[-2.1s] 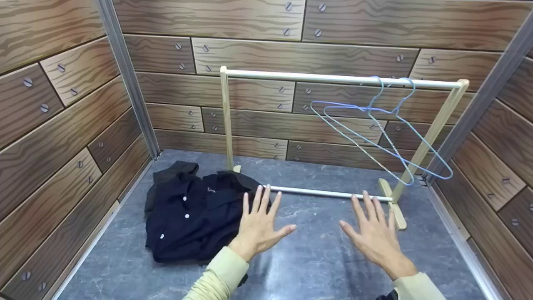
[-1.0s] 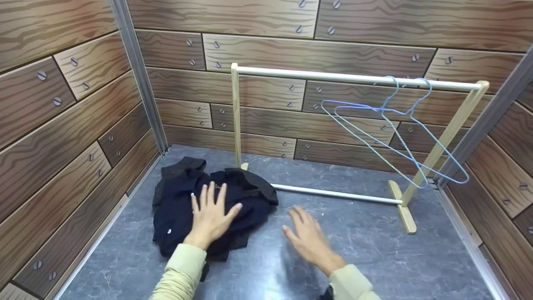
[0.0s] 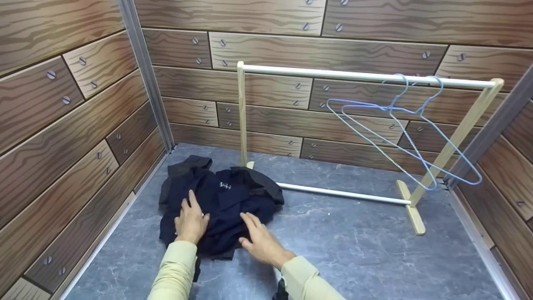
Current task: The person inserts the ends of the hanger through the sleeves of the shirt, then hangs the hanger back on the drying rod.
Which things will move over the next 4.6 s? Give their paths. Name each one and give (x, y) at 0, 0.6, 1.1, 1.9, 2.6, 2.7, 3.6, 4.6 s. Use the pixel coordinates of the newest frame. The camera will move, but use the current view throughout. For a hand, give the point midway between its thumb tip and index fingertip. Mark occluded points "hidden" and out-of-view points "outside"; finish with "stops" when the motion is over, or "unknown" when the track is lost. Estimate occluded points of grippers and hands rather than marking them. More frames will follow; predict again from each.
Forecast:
navy blue button-up shirt: (219, 211) (219, 211) (235, 201) (269, 198) (305, 210) (314, 211) (348, 238) (334, 246)
left hand: (210, 204) (212, 202) (231, 192) (287, 200) (321, 210) (327, 212) (345, 206) (304, 206)
right hand: (251, 227) (248, 233) (259, 210) (305, 191) (345, 205) (351, 206) (369, 220) (375, 229)

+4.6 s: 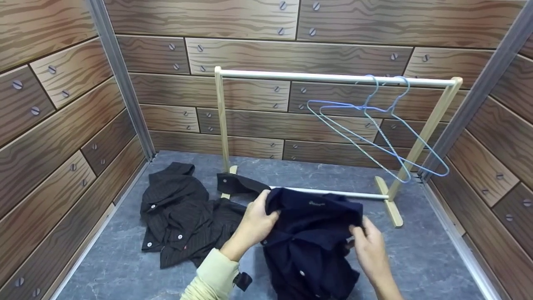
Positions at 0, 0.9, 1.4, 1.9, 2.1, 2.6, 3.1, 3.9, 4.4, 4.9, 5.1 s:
navy blue button-up shirt: (312, 242) (306, 247) (311, 247) (307, 251) (308, 252) (308, 253) (306, 257) (306, 253) stops
left hand: (287, 206) (279, 204) (287, 212) (282, 217) (286, 218) (280, 221) (273, 226) (280, 219) (281, 222) stops
right hand: (355, 223) (356, 214) (358, 212) (355, 217) (356, 219) (356, 224) (358, 226) (354, 219) (371, 184) (382, 159) (387, 153)

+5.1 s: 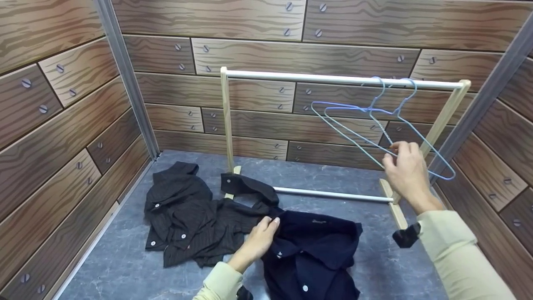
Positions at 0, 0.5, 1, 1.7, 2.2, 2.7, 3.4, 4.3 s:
blue wire hanger: (366, 131) (367, 130) (369, 132) (375, 130) (369, 129) (351, 141) (354, 168) (347, 216)
left hand: (285, 225) (286, 227) (284, 228) (282, 225) (281, 224) (281, 227) (277, 223) (272, 215)
right hand: (393, 156) (394, 155) (393, 151) (403, 150) (396, 149) (397, 165) (404, 189) (399, 216)

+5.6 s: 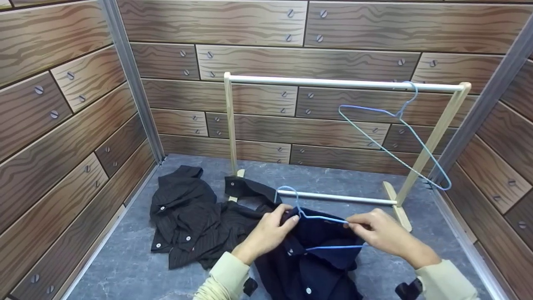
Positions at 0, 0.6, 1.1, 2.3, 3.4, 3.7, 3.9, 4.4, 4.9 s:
blue wire hanger: (303, 231) (298, 233) (298, 233) (295, 228) (295, 229) (294, 227) (292, 226) (286, 228) (284, 231)
left hand: (303, 216) (299, 223) (299, 225) (294, 221) (296, 223) (291, 220) (288, 218) stops
right hand: (352, 226) (347, 229) (347, 231) (383, 228) (369, 233) (368, 229) (367, 224) (373, 221) (378, 220)

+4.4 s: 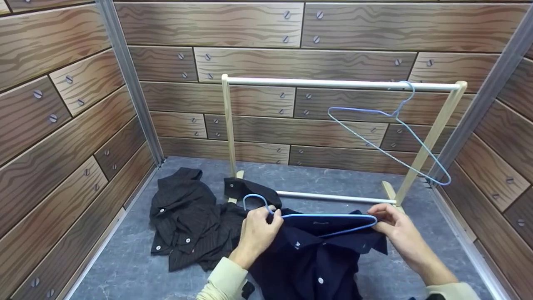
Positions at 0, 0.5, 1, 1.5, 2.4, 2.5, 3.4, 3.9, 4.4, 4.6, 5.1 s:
navy blue button-up shirt: (310, 257) (310, 256) (311, 258) (309, 259) (305, 259) (305, 257) (310, 254) (312, 254) (316, 252) (317, 250) (318, 247)
blue wire hanger: (285, 228) (284, 232) (287, 236) (291, 235) (300, 235) (305, 231) (322, 225) (322, 228) (328, 225) (323, 218) (321, 208)
left hand: (285, 219) (285, 219) (295, 222) (299, 225) (306, 224) (303, 221) (289, 218) (289, 219) (280, 218) (276, 213) (274, 204)
right hand: (372, 220) (377, 219) (372, 221) (369, 214) (344, 229) (348, 227) (368, 226) (361, 226) (370, 215) (374, 212) (378, 217)

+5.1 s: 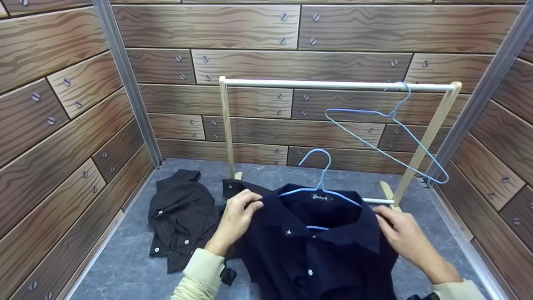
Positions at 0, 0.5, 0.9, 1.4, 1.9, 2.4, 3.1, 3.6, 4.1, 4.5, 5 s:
navy blue button-up shirt: (316, 247) (319, 241) (321, 230) (324, 204) (323, 184) (323, 168) (313, 174) (306, 179) (298, 189) (300, 190) (301, 192)
blue wire hanger: (319, 208) (320, 196) (322, 177) (320, 145) (324, 117) (329, 101) (310, 106) (300, 114) (289, 132) (292, 134) (294, 133)
left hand: (272, 205) (272, 193) (271, 176) (269, 170) (271, 166) (249, 128) (263, 99) (269, 102) (269, 104) (271, 105) (279, 127)
right hand: (375, 217) (383, 206) (387, 187) (387, 160) (385, 137) (386, 119) (358, 117) (341, 127) (323, 153) (326, 157) (340, 161)

